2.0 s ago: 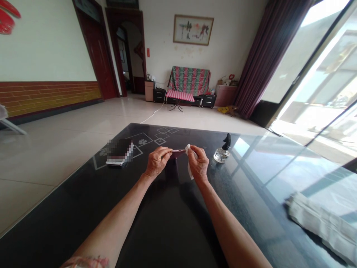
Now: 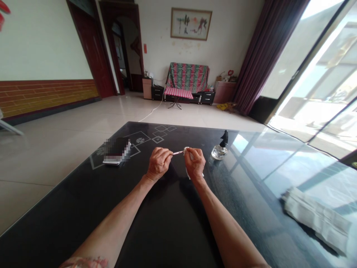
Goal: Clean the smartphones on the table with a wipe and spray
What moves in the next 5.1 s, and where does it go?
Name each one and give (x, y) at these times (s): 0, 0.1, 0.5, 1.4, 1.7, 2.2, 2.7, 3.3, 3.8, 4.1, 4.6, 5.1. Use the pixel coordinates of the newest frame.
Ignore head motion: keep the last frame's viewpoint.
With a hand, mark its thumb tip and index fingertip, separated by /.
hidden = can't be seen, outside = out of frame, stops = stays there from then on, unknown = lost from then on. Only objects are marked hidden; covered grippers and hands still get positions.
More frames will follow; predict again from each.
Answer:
pink smartphone with white front: (177, 153) (177, 153) (176, 154) (166, 152) (162, 153) (157, 148) (158, 148) (158, 147) (165, 155) (164, 160) (163, 162) (160, 166)
white wipe: (186, 151) (184, 151) (183, 151) (192, 166) (191, 164) (183, 161) (187, 161) (185, 159) (179, 169) (177, 184) (174, 184) (173, 187)
left hand: (171, 154)/(174, 154) (171, 154)/(173, 154) (172, 154)/(174, 155) (163, 148)/(164, 149) (160, 149)/(162, 150) (156, 147)/(158, 148) (156, 147)/(158, 147) (156, 146)/(158, 146) (155, 156)/(158, 156) (155, 168)/(160, 167) (156, 164)/(158, 163) (171, 162)/(160, 161)
right hand: (187, 150)/(185, 149) (185, 150)/(183, 149) (185, 151)/(183, 149) (171, 146)/(168, 145) (167, 145)/(164, 145) (158, 144)/(156, 146) (162, 143)/(159, 145) (159, 142)/(157, 144) (174, 149)/(173, 149) (173, 162)/(171, 163) (170, 165)/(169, 165) (168, 168)/(166, 169)

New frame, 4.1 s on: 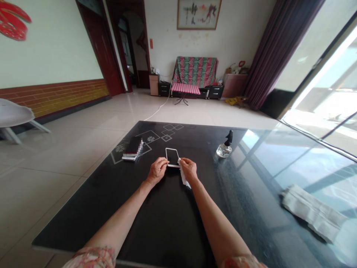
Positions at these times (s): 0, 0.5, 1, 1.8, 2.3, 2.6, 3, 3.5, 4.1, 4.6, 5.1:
pink smartphone with white front: (173, 157) (172, 159) (170, 162) (176, 159) (184, 163) (184, 162) (178, 158) (175, 157) (175, 156) (173, 152) (168, 154)
white wipe: (184, 178) (182, 178) (181, 181) (192, 172) (196, 163) (194, 163) (188, 162) (184, 162) (184, 159) (181, 153) (187, 159)
left hand: (165, 164)/(169, 163) (166, 160)/(167, 160) (179, 159)/(169, 158) (180, 164)/(172, 159) (185, 173)/(186, 161) (184, 172)/(190, 156) (176, 165)/(184, 153) (174, 156)/(174, 153) (172, 151)/(175, 149) (168, 146)/(171, 140) (167, 144)/(170, 140)
right hand: (180, 160)/(179, 160) (178, 162)/(177, 162) (176, 165)/(175, 166) (192, 157)/(191, 157) (197, 149)/(194, 148) (196, 149)/(194, 149) (191, 149)/(190, 149) (189, 148)/(188, 147) (187, 145)/(187, 145) (181, 142)/(180, 141) (169, 146)/(167, 144)

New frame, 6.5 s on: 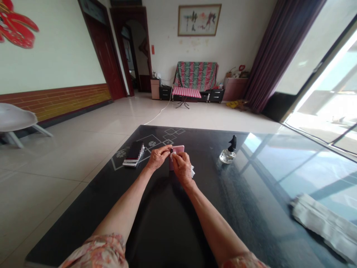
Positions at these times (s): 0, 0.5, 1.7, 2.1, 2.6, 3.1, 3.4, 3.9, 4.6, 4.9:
pink smartphone with white front: (177, 152) (177, 153) (180, 164) (182, 158) (182, 155) (182, 164) (182, 158) (184, 158) (182, 158) (184, 154)
white wipe: (193, 171) (193, 171) (200, 161) (205, 166) (199, 164) (201, 162) (204, 165) (209, 162) (205, 163) (199, 165)
left hand: (170, 151)/(172, 146) (170, 150)/(172, 144) (177, 150)/(178, 145) (178, 150)/(180, 144) (177, 150)/(179, 145) (180, 151)/(181, 145) (178, 150)/(178, 144) stops
right hand: (174, 157)/(171, 155) (173, 160)/(171, 158) (179, 153)/(175, 151) (187, 156)/(184, 153) (180, 155)/(178, 152) (182, 151)/(180, 148) (183, 157)/(180, 155) (188, 152)/(185, 150) (185, 154)/(181, 152) (196, 149)/(195, 149)

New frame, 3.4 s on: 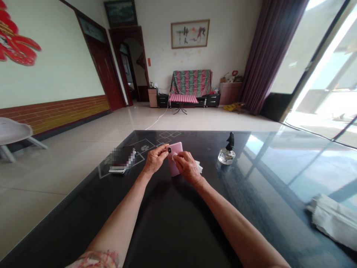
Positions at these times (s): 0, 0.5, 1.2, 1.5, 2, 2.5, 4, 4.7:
pink smartphone with white front: (175, 160) (176, 160) (175, 160) (176, 156) (183, 156) (180, 159) (186, 157) (183, 161)
white wipe: (199, 167) (204, 163) (200, 164) (194, 167) (198, 167) (182, 153) (201, 171) (204, 172)
left hand: (169, 152)/(170, 146) (170, 152)/(170, 146) (168, 151)/(169, 145) (168, 151)/(168, 145) (173, 156)/(177, 153) (177, 157)/(179, 156) (177, 160)/(180, 159) (179, 166)/(183, 166)
right hand: (175, 158)/(171, 156) (180, 153)/(177, 151) (176, 155)/(173, 153) (190, 149)/(189, 149) (192, 150)/(191, 152) (185, 154)/(182, 153) (195, 151)/(194, 151) (194, 157)/(193, 159)

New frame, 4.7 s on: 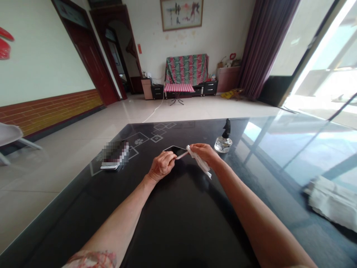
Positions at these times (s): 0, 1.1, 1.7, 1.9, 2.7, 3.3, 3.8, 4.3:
pink smartphone with white front: (177, 152) (176, 156) (178, 159) (177, 157) (172, 157) (186, 147) (197, 144) (197, 145)
white wipe: (200, 162) (202, 169) (203, 163) (203, 165) (200, 173) stops
left hand: (173, 158)/(177, 157) (180, 165)/(182, 164) (165, 161)/(173, 148) (169, 164)/(169, 149) (165, 158)/(163, 157) (185, 158)/(182, 145) (197, 154)/(194, 142) (176, 154)/(178, 145)
right hand: (188, 148)/(188, 149) (191, 154)/(189, 155) (195, 150)/(194, 151) (196, 149)/(194, 150) (179, 156)/(177, 156) (191, 150)/(187, 149) (203, 148)/(200, 145) (203, 148)/(200, 146)

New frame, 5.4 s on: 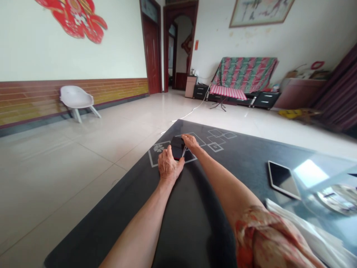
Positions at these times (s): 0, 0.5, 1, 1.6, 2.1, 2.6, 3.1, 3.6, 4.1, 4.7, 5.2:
white wipe: (307, 233) (307, 233) (307, 233) (289, 218) (318, 238) (290, 231) (276, 209) (293, 231) (291, 238) (289, 231) (287, 226)
dark blue smartphone: (177, 147) (187, 145) (235, 188) (245, 191) (247, 193) (247, 188) (238, 193) (246, 187) (243, 186) (242, 184) (240, 186)
left hand: (180, 157)/(170, 145) (188, 160)/(180, 143) (235, 206)/(225, 177) (242, 210)/(231, 180) (244, 214)/(236, 182) (239, 209)/(231, 178) (240, 212)/(227, 178) (238, 209)/(230, 181) (224, 201)/(224, 185) (224, 201)/(228, 200) (225, 201)/(228, 200)
right hand: (183, 136)/(179, 136) (200, 134)/(196, 132) (247, 177)/(239, 173) (282, 220)/(274, 208) (283, 216)/(274, 210) (240, 196)/(234, 194) (238, 179)/(234, 179) (235, 197)/(231, 197) (237, 199)/(230, 199) (235, 198)/(228, 197) (240, 190)/(234, 190)

